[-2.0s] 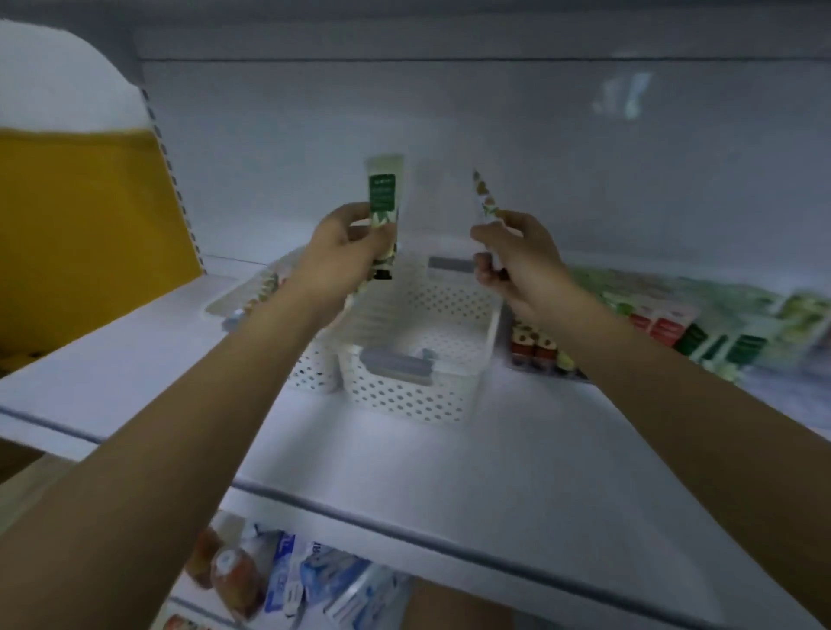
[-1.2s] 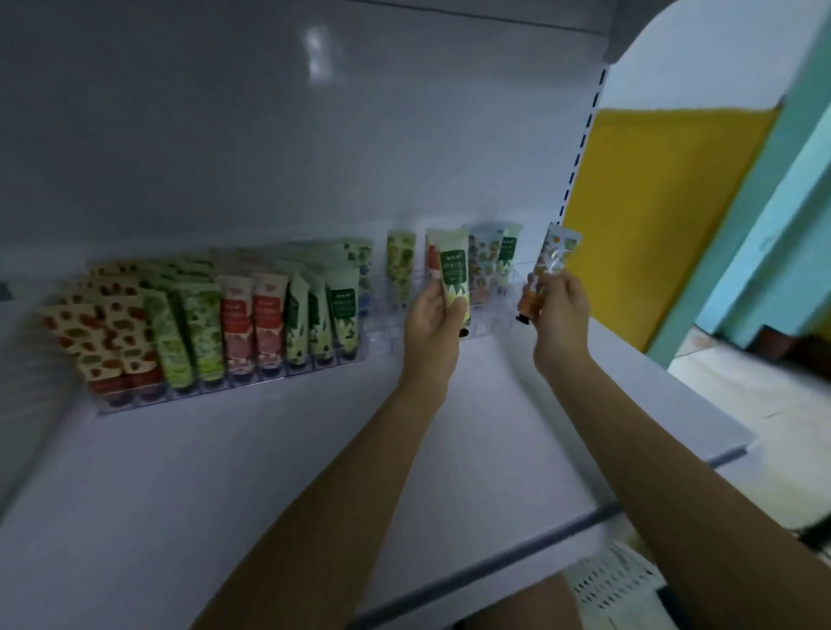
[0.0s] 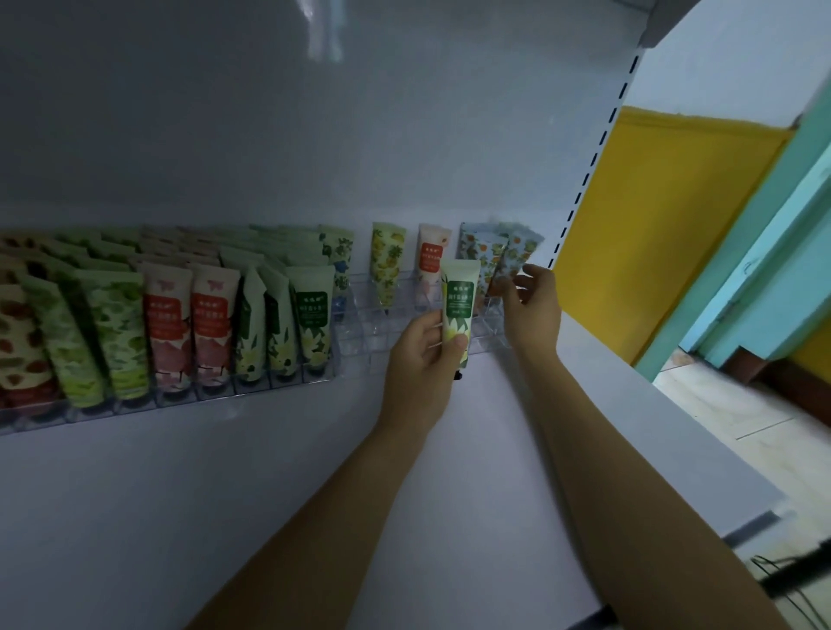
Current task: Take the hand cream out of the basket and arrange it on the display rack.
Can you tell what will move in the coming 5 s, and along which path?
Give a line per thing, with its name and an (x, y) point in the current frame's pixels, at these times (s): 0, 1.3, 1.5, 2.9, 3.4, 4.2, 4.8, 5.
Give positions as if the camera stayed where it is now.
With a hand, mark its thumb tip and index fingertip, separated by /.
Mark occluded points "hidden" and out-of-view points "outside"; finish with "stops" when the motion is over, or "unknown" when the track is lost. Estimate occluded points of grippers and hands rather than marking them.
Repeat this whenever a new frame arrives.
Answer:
green-label hand cream tube: (458, 316) (567, 268) (557, 261) (524, 268) stops
blue and orange floral hand cream tube: (514, 260) (498, 272) stops
left hand: (462, 336)/(457, 310) (479, 372)/(468, 330) (480, 370)/(467, 329) (474, 364)/(466, 331) (117, 252)/(152, 189) outside outside unknown
right hand: (509, 273)/(524, 264) (568, 263)/(567, 261) (557, 261)/(562, 259) (527, 285)/(523, 274) (226, 271)/(225, 219) outside outside outside

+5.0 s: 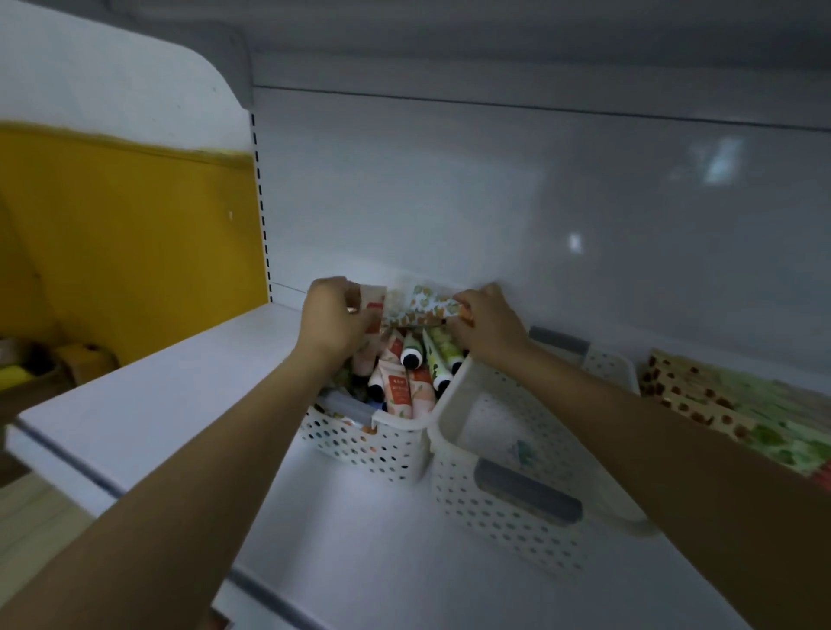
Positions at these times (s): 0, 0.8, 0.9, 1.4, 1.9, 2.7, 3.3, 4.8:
pink hand cream tube with red label: (369, 325) outside outside outside outside outside outside outside
blue and orange floral hand cream tube: (438, 307) outside hidden outside outside outside stops
left hand: (375, 310)/(368, 300) outside outside outside outside outside outside outside
right hand: (447, 313)/(454, 294) outside outside outside outside outside outside outside

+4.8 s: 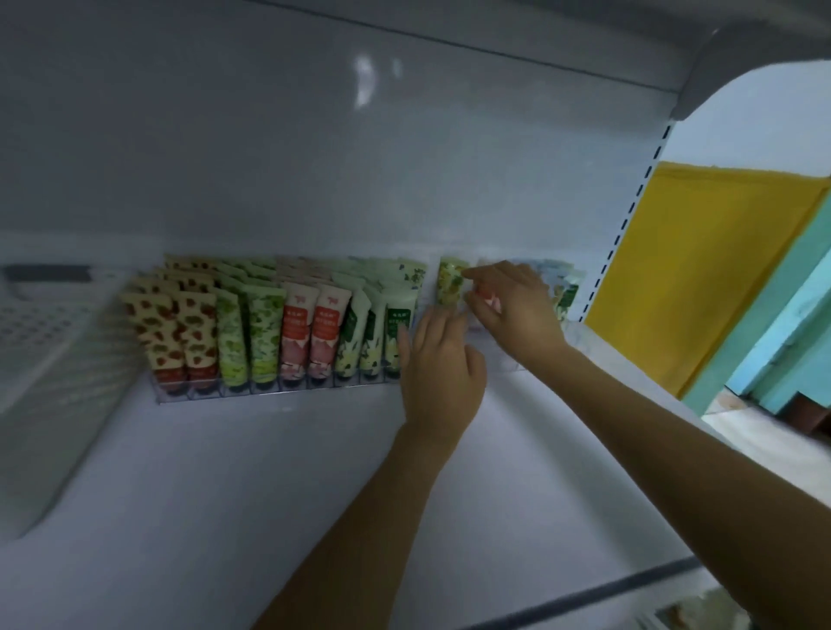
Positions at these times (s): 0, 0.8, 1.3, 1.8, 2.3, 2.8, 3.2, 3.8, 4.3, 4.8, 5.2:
blue and orange floral hand cream tube: hidden outside outside outside outside (231, 325) (453, 371) (469, 369) (468, 355) stops
green-label hand cream tube: hidden hidden outside outside outside (308, 345) (541, 376) (534, 384) (615, 292) (589, 297) (575, 310)
left hand: (463, 354)/(468, 326) outside outside outside outside (223, 241)/(203, 231) (457, 321)/(451, 316) (469, 374)/(468, 352) (467, 361)/(465, 339) stops
right hand: (470, 292)/(466, 286) outside outside outside outside (352, 356)/(362, 370) (493, 406)/(505, 398) (491, 408)/(499, 388) (583, 307)/(610, 297) (578, 319)/(583, 307) (568, 327)/(582, 314)

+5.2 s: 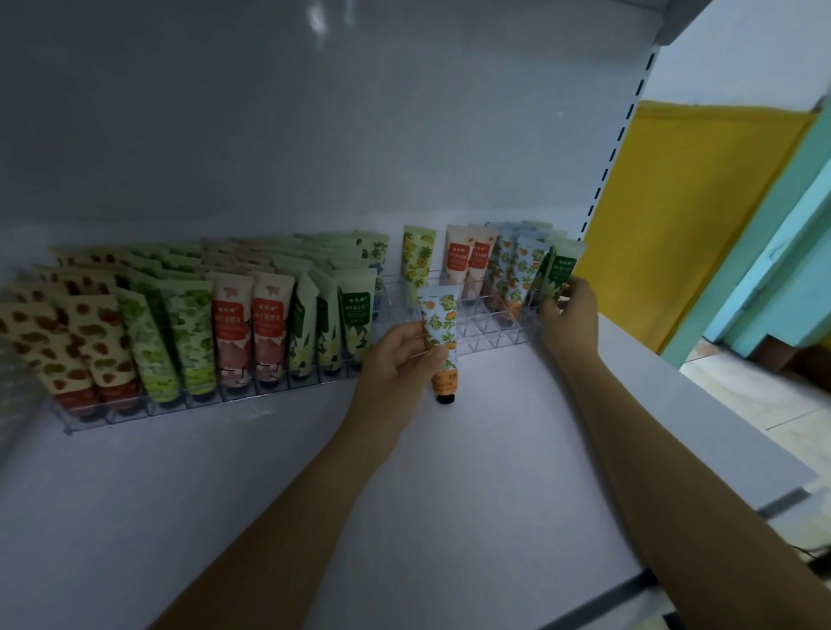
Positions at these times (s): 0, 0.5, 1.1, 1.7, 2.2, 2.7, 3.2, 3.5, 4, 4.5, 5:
blue and orange floral hand cream tube: (441, 343) (440, 341) (572, 265) (550, 275) (540, 281) (520, 305) hidden hidden hidden hidden hidden
left hand: (444, 346)/(442, 323) (439, 345)/(437, 324) (466, 379)/(461, 350) (463, 387)/(465, 365) (463, 380)/(464, 358) (224, 298)/(248, 266) outside outside outside unknown
right hand: (550, 294)/(564, 279) (451, 306)/(452, 298) (573, 261)/(567, 273) (554, 270)/(565, 266) (550, 284)/(563, 268) (304, 267)/(315, 232) outside outside outside outside outside

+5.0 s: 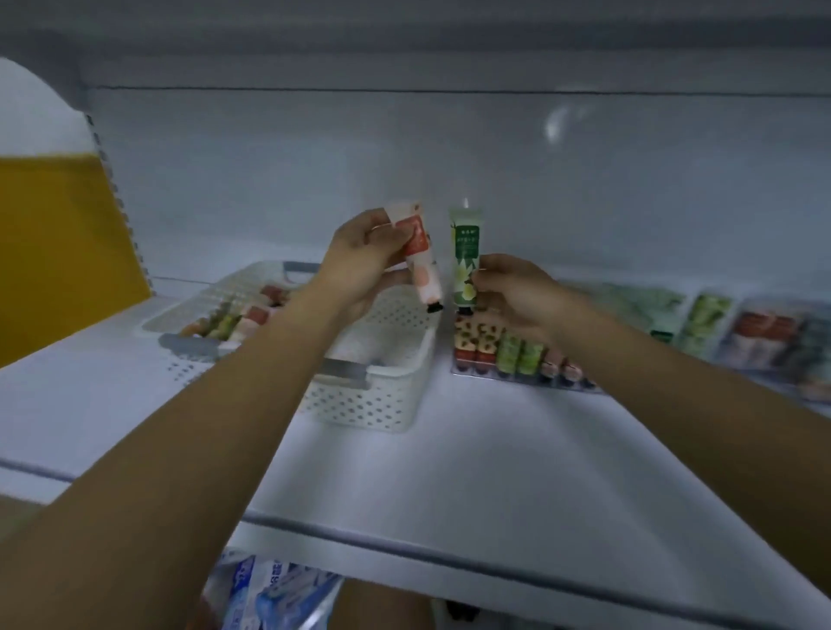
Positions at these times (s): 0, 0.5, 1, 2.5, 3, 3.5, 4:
pink hand cream tube with red label: (417, 255) (707, 380) (769, 396) (772, 393) (765, 386) (804, 374) (792, 320)
green-label hand cream tube: (466, 260) (803, 380) outside outside outside stops
left hand: (406, 228)/(411, 225) (696, 361)/(702, 349) (763, 383)/(770, 368) (767, 405)/(775, 380) (759, 400)/(758, 381) (767, 394)/(767, 384) (766, 424)/(745, 421)
right hand: (470, 279)/(458, 268) (778, 404)/(758, 382) (806, 426)/(813, 408) outside outside (802, 367)/(804, 364) (804, 312)/(805, 312)

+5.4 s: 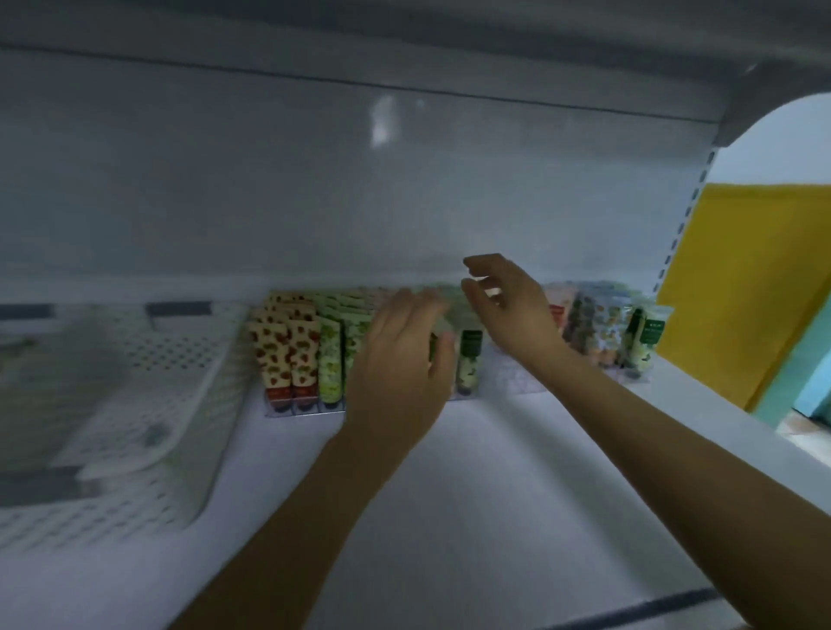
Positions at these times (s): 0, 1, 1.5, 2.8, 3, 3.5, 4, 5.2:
pink hand cream tube with red label: hidden outside outside (565, 371) (545, 361) (541, 356) stops
pink hand cream tube with red label: hidden outside outside (589, 377) (589, 359) (598, 307) (586, 309) (576, 312)
left hand: (438, 329)/(440, 315) outside outside (572, 379)/(579, 371) (555, 374)/(560, 364) (548, 366)/(555, 356) (549, 366)/(555, 355) (546, 364)/(544, 349)
right hand: (465, 279)/(462, 259) outside outside (580, 376)/(583, 358) (579, 364)/(575, 360) (593, 316)/(606, 307) (582, 314)/(596, 307) (574, 320)/(563, 322)

